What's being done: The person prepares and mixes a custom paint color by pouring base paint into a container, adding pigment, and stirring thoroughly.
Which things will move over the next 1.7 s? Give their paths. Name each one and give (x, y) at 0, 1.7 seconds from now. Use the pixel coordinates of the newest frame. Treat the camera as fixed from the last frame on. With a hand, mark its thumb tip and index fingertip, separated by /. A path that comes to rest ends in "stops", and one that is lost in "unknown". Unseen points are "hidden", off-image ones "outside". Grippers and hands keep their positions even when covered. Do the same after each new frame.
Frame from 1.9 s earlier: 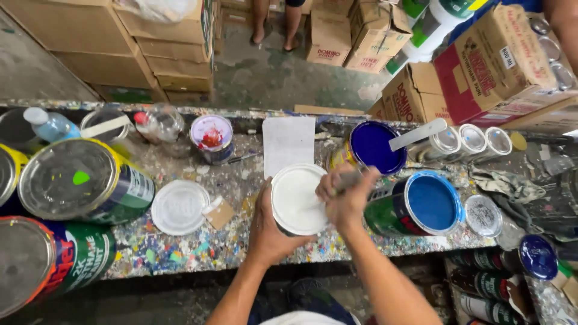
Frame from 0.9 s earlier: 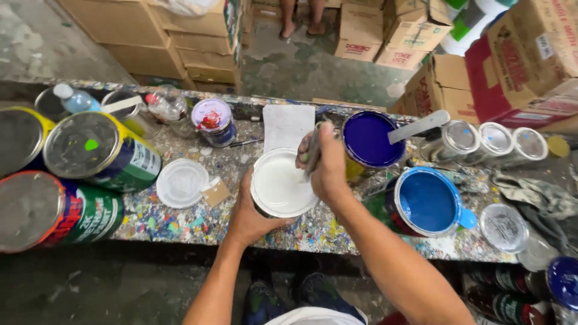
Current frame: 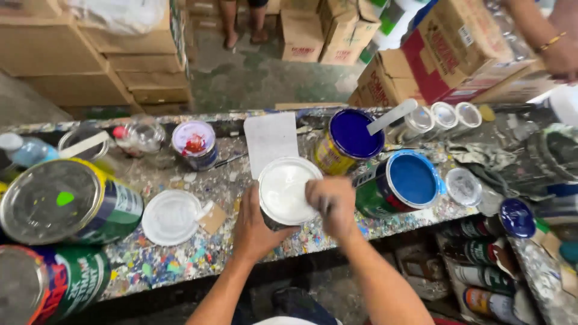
metal stirring pipe: (322, 202) (312, 177)
left hand: (295, 223)/(256, 175) (273, 234)/(248, 208)
right hand: (351, 174)/(325, 198) (331, 164)/(310, 179)

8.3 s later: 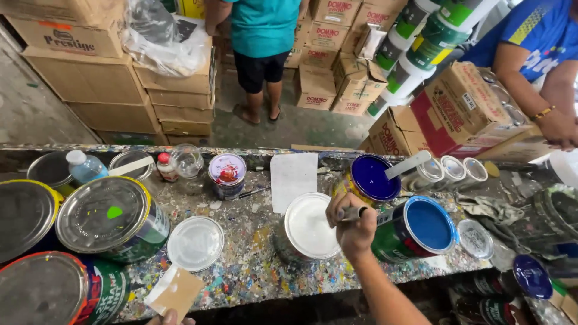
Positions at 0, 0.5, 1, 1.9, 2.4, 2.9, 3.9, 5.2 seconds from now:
open can of white paint: (309, 229) (309, 229) (309, 229) (309, 229) (309, 229) (309, 229) (307, 229) (425, 233)
metal stirring pipe: (343, 215) (345, 209) (340, 223) (391, 189) (371, 185) (295, 194) (265, 202) (406, 172)
small cardboard scraper: hidden hidden (169, 277) (174, 273) (212, 256) (356, 276) (303, 277) (450, 290)
right hand: (374, 202)/(342, 220) (371, 201)/(342, 222) (369, 209)/(336, 223) (447, 170)/(397, 182) (406, 169)/(370, 180) (351, 285)/(352, 275) (306, 283)/(312, 284) (452, 289)/(453, 291)

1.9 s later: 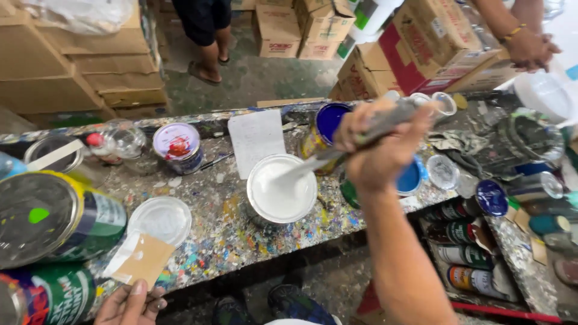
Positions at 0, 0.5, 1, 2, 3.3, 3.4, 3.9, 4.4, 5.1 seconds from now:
open can of white paint: (281, 190) (281, 190) (281, 190) (274, 193) (397, 181) (398, 182) (404, 179) (424, 160) (391, 159)
metal stirring pipe: (352, 143) (331, 140) (253, 160) (224, 172) (369, 120) (370, 118) (371, 112) (387, 126) (372, 119)
small cardboard scraper: (140, 260) (175, 238) (328, 233) (275, 243) (418, 235) (419, 235) (431, 234) (439, 232) (438, 110)
left hand: (141, 283)/(144, 277) (176, 265)/(173, 258) (273, 245)/(260, 228) (249, 171)/(257, 159) (379, 132)/(358, 144) (381, 131)/(356, 142) (378, 127)/(358, 142) (386, 123)/(377, 115) (384, 116)/(367, 114)
right hand: (410, 113)/(357, 134) (365, 118)/(328, 135) (323, 243)/(325, 232) (279, 248)/(285, 248) (419, 233)/(420, 235) (421, 232)/(423, 237) (435, 233)/(432, 238) (445, 237)/(446, 238) (446, 118)/(431, 108)

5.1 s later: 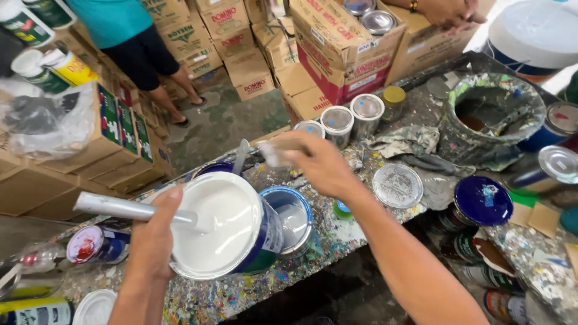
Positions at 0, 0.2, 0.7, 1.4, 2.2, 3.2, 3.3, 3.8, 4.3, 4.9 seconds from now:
open can of white paint: (224, 226) (223, 226) (223, 225) (221, 231) (221, 228) (225, 220) (223, 218) (244, 213) (145, 285) (115, 302)
metal stirring pipe: (135, 211) (136, 211) (135, 213) (128, 218) (130, 216) (139, 206) (138, 203) (152, 198) (39, 292) (58, 304)
small cardboard scraper: (278, 150) (236, 157) (287, 208) hidden hidden (304, 206) (298, 206) (301, 265) outside outside
left hand: (177, 192)/(185, 186) (179, 194)/(187, 188) (184, 195)/(187, 191) (175, 200)/(178, 190) (177, 196)/(182, 189) (189, 189)/(195, 181) (189, 186)/(196, 180) (201, 189)/(207, 180) (95, 265)/(116, 246) (89, 282)/(107, 267)
right hand: (286, 157)/(275, 148) (240, 162)/(225, 164) (294, 197)/(282, 190) (298, 189)/(291, 186) (318, 226)/(301, 228) (312, 199)/(299, 190) (309, 207)/(289, 202) (311, 265)/(303, 265) outside outside

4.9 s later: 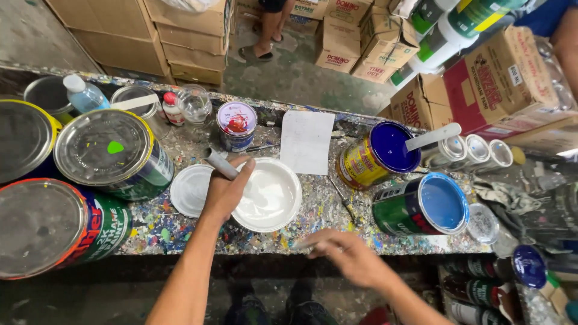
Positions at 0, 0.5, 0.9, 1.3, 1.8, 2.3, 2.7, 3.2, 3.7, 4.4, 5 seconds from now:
open can of white paint: (264, 195) (268, 192) (266, 191) (270, 188) (259, 189) (259, 189) (259, 189) (266, 189) (262, 190) (252, 180) (255, 180)
metal stirring pipe: (228, 169) (227, 168) (227, 168) (227, 168) (231, 179) (238, 203) (231, 148) stops
small cardboard scraper: (307, 244) (281, 145) (296, 159) (287, 207) (285, 163) (258, 156) (312, 200) (311, 178) (302, 167) (261, 214) (302, 194)
left hand: (252, 163)/(252, 157) (281, 244)/(227, 189) (281, 228)/(226, 186) (287, 220)/(231, 194) (234, 188)/(217, 171) (244, 210)/(235, 193) (248, 213)/(204, 166) (286, 220)/(224, 188) (283, 221)/(222, 189) (261, 218)/(219, 169) (250, 227)/(211, 206)
right hand: (320, 237)/(308, 240) (275, 152)/(274, 149) (301, 161)/(299, 160) (298, 212)/(290, 202) (296, 158)/(280, 155) (263, 151)/(261, 149) (308, 212)/(313, 221) (314, 184)/(315, 187) (305, 180)/(312, 186) (273, 221)/(279, 218) (361, 184)/(360, 184)

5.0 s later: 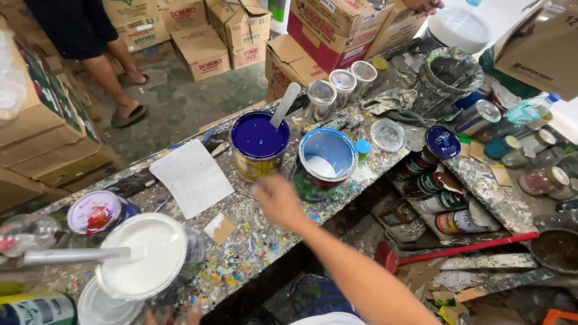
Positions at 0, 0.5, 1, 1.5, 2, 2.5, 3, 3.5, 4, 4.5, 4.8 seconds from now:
yellow can of dark blue paint: (259, 144) (259, 144) (258, 136) (258, 132) (254, 136) (254, 136) (257, 133) (260, 147) (285, 176) (314, 174) (304, 180)
flat metal spatula: (284, 105) (287, 73) (257, 117) (270, 111) (272, 113) (273, 109) (273, 112) (277, 115) (302, 135) (437, 54) (360, 128)
left hand: (188, 293)/(137, 302) (295, 202)/(230, 190) (287, 165)/(232, 127) (283, 164)/(235, 133) (277, 237)/(274, 218) (289, 169)/(233, 139) (283, 163)/(242, 123) (287, 178)/(246, 144) (306, 205)/(265, 175) (325, 209)/(277, 179) (316, 211)/(268, 188)
right hand: (254, 187)/(259, 184) (288, 43)/(278, 60) (257, 93)/(253, 123) (272, 82)/(270, 111) (277, 87)/(269, 113) (282, 85)/(272, 101) (285, 80)/(272, 103) (289, 84)/(271, 105) (316, 103)/(298, 122) outside (386, 82)/(365, 98)

